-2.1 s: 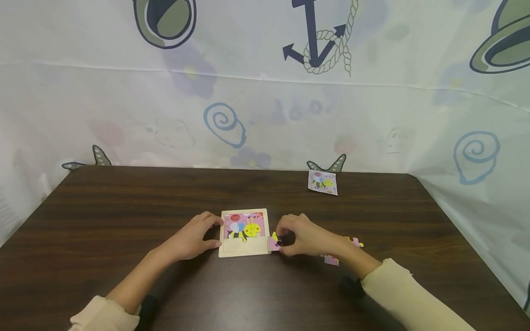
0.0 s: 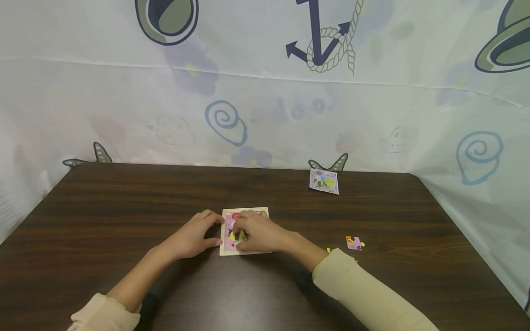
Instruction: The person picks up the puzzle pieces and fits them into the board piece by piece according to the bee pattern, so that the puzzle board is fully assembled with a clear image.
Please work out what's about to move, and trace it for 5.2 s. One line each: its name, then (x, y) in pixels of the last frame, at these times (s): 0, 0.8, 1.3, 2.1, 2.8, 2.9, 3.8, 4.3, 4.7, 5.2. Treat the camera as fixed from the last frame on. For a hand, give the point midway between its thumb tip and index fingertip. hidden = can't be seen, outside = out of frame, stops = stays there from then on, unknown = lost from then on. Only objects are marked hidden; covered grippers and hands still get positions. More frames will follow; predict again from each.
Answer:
right hand: (229, 241) (228, 242) (228, 242) (233, 232) (278, 230) (287, 231) (329, 258) stops

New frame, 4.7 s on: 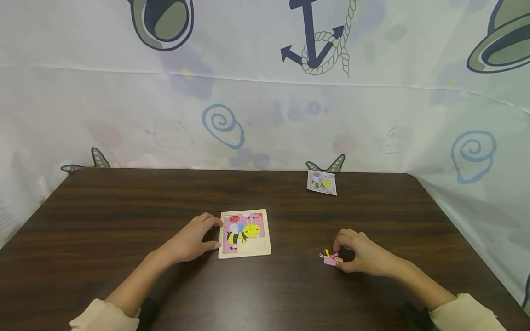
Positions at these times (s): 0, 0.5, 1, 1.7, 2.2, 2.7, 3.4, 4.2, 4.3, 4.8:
pink puzzle edge piece with bee stripes: (331, 258) (331, 259) (327, 254) (304, 243) (281, 241) (258, 244) (245, 242) stops
right hand: (328, 260) (328, 260) (326, 255) (302, 243) (278, 242) (255, 244) (241, 247) stops

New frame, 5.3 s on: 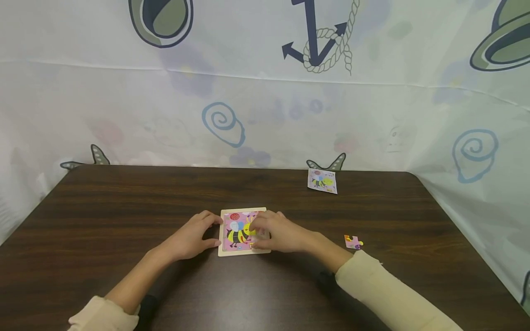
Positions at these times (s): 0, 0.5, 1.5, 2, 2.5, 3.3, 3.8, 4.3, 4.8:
pink puzzle corner piece with orange patch: (353, 242) (353, 242) (352, 243) (352, 242) (348, 241) (346, 239) (347, 240) (346, 239) (335, 238)
right hand: (245, 240) (267, 233) (342, 238) (347, 242) (342, 242) (346, 242) (343, 242) (343, 242) (332, 239)

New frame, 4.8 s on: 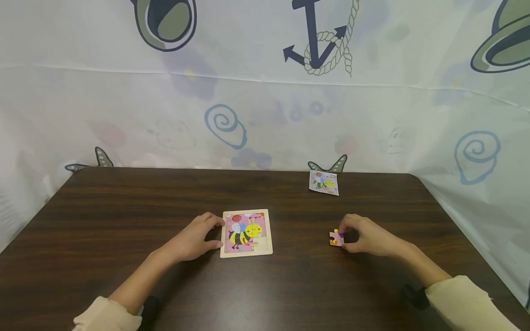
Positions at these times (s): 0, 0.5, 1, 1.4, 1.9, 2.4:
pink puzzle corner piece with orange patch: (336, 239) (314, 240) (284, 241) (265, 243) (259, 243) (258, 244)
right hand: (333, 240) (311, 242) (282, 243) (264, 244) (257, 246) (257, 245)

